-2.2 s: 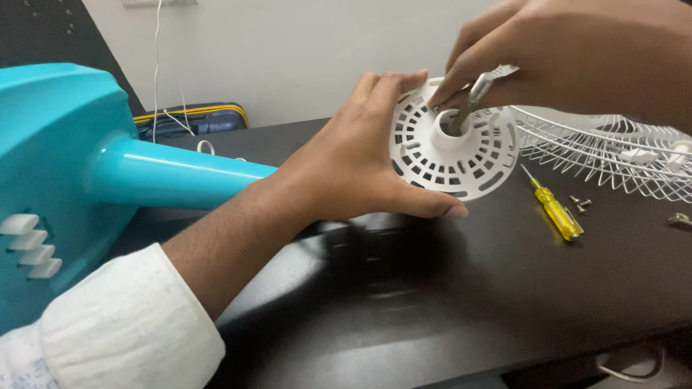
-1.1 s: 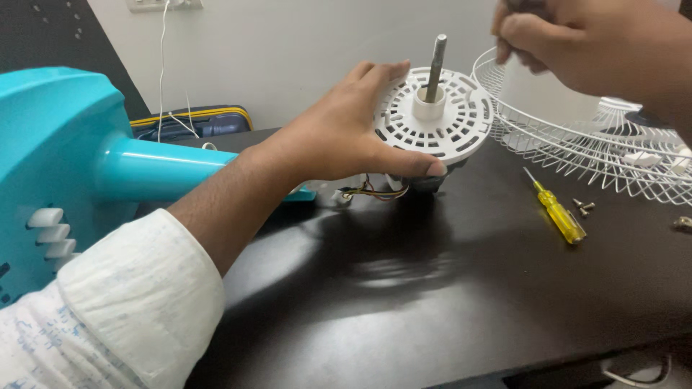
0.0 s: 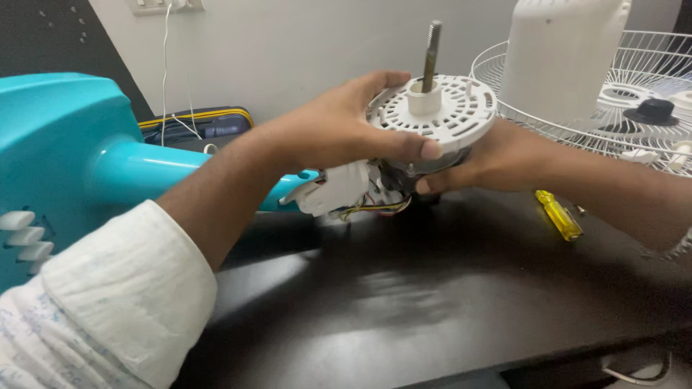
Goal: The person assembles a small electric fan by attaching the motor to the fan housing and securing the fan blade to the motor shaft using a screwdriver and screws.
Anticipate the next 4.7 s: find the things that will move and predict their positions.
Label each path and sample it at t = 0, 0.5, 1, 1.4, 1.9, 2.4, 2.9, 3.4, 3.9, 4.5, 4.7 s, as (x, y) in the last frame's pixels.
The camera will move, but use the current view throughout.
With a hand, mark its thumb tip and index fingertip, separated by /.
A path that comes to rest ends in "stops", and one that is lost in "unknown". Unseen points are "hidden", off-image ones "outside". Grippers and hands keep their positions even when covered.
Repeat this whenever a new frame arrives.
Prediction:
white slotted round motor cover: (431, 112) (429, 115) (430, 126) (432, 133) (437, 125) (438, 129) (442, 137) (443, 145) (441, 145) (430, 95) (429, 96)
teal fan body with motor: (175, 174) (199, 160) (209, 155) (210, 155) (214, 152) (214, 157) (213, 152) (212, 147) (211, 150) (192, 149) (186, 151)
left hand: (424, 161)/(397, 80) (428, 156)/(397, 81) (423, 197)/(418, 68) (428, 206)/(424, 74) (440, 199)/(407, 68) (440, 199)/(405, 67) (435, 211)/(425, 73) (433, 215)/(431, 85) (441, 210)/(425, 75) (425, 111)/(399, 87) (429, 99)/(413, 102)
right hand: (423, 193)/(410, 131) (424, 181)/(416, 126) (425, 196)/(425, 129) (432, 180)/(433, 136) (436, 178)/(436, 128) (440, 180)/(439, 128) (437, 176)/(434, 114) (443, 189)/(425, 119) (453, 158)/(449, 109) (452, 116)/(455, 121) (457, 111)/(458, 137)

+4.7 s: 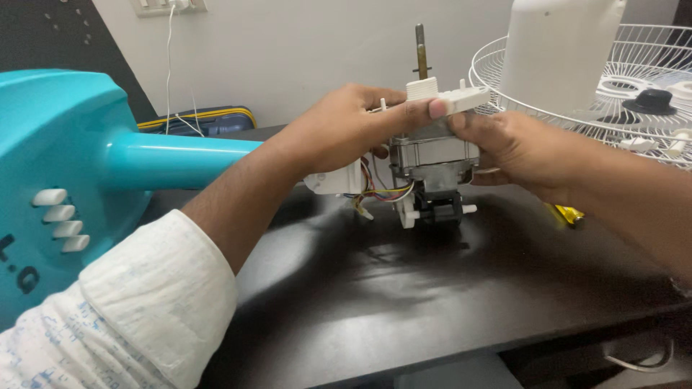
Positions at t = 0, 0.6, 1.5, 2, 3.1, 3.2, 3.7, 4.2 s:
white slotted round motor cover: (435, 105) (432, 115) (440, 133) (440, 132) (440, 136) stops
teal fan body with motor: (190, 161) (203, 162) stops
left hand: (435, 111)/(418, 109) (430, 196)/(409, 63) (434, 206)/(411, 76) (433, 207)/(411, 77) (431, 210)/(416, 77) stops
right hand: (463, 119)/(462, 141) (450, 173)/(447, 127) (452, 177)/(446, 115) (455, 179)/(450, 119) (456, 177)/(448, 116) (455, 177)/(447, 116) (456, 173)/(448, 117) (454, 168)/(449, 120)

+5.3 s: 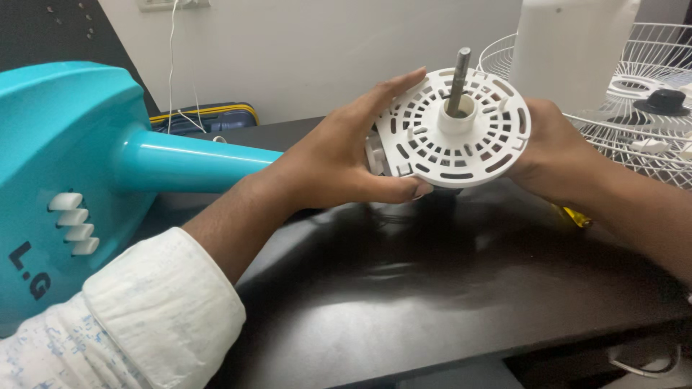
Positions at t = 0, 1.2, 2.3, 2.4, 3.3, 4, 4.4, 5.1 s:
left hand: (420, 192)/(422, 71) (421, 204)/(427, 83) (416, 199)/(434, 82) stops
right hand: (466, 156)/(460, 131) (467, 158)/(464, 126) (541, 130)/(524, 85) (552, 114)/(535, 80) (589, 52)/(566, 50) (481, 204)/(490, 98) (461, 195)/(462, 108) (469, 199)/(463, 107)

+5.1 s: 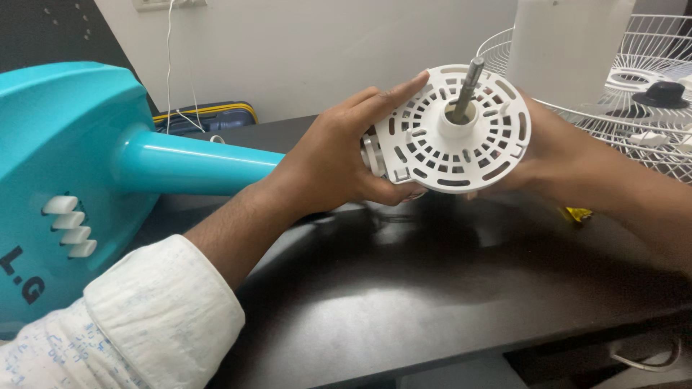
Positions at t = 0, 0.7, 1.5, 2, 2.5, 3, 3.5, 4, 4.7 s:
right hand: (467, 196)/(461, 104) (557, 66)/(539, 79) (485, 74)/(480, 64) (479, 104)/(459, 78) (471, 99)/(449, 80) (470, 100)/(455, 74) (470, 105)/(456, 85) (475, 101)/(457, 85) (477, 102)/(462, 80)

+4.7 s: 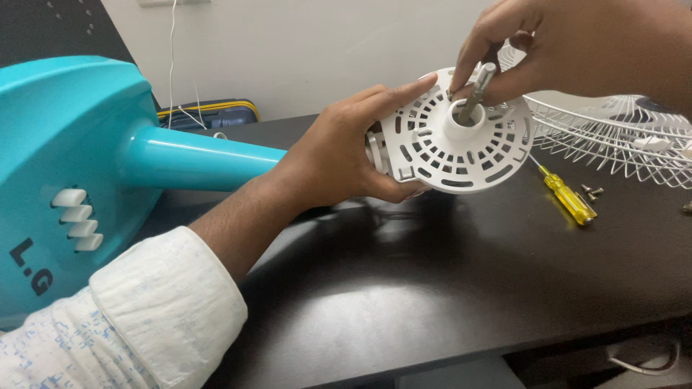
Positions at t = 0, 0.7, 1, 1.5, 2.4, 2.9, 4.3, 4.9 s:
right hand: (479, 104)/(465, 83) (553, 145)/(577, 133) (537, 185)/(561, 162) (540, 54)/(535, 39) (475, 103)/(452, 92) (480, 72)/(468, 67) (472, 87)/(458, 84) (477, 91)/(458, 91)

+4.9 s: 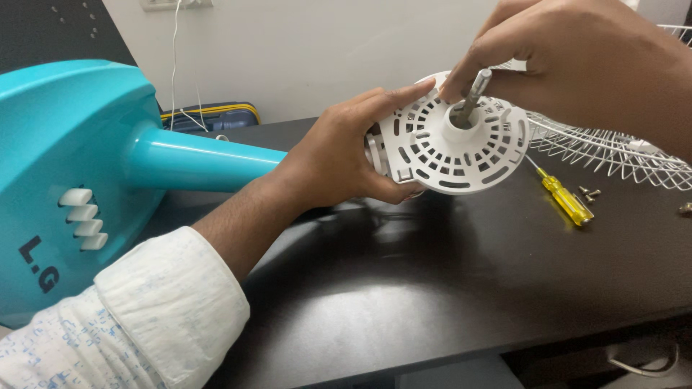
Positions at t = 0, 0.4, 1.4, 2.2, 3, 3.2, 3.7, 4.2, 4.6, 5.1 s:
yellow-handled screwdriver: (562, 197) (562, 197) (562, 197) (562, 197) (564, 207) (575, 188) (570, 81) (563, 36) (539, 36) (527, 38)
right hand: (475, 93)/(456, 93) (480, 81)/(473, 48) (477, 92)/(463, 77) (547, 94)/(566, 91) (553, 213)/(555, 202) (564, 176)/(552, 171) (588, 93)/(577, 66) (561, 42)/(551, 74) (520, 35)/(519, 47) (514, 27)/(516, 42)

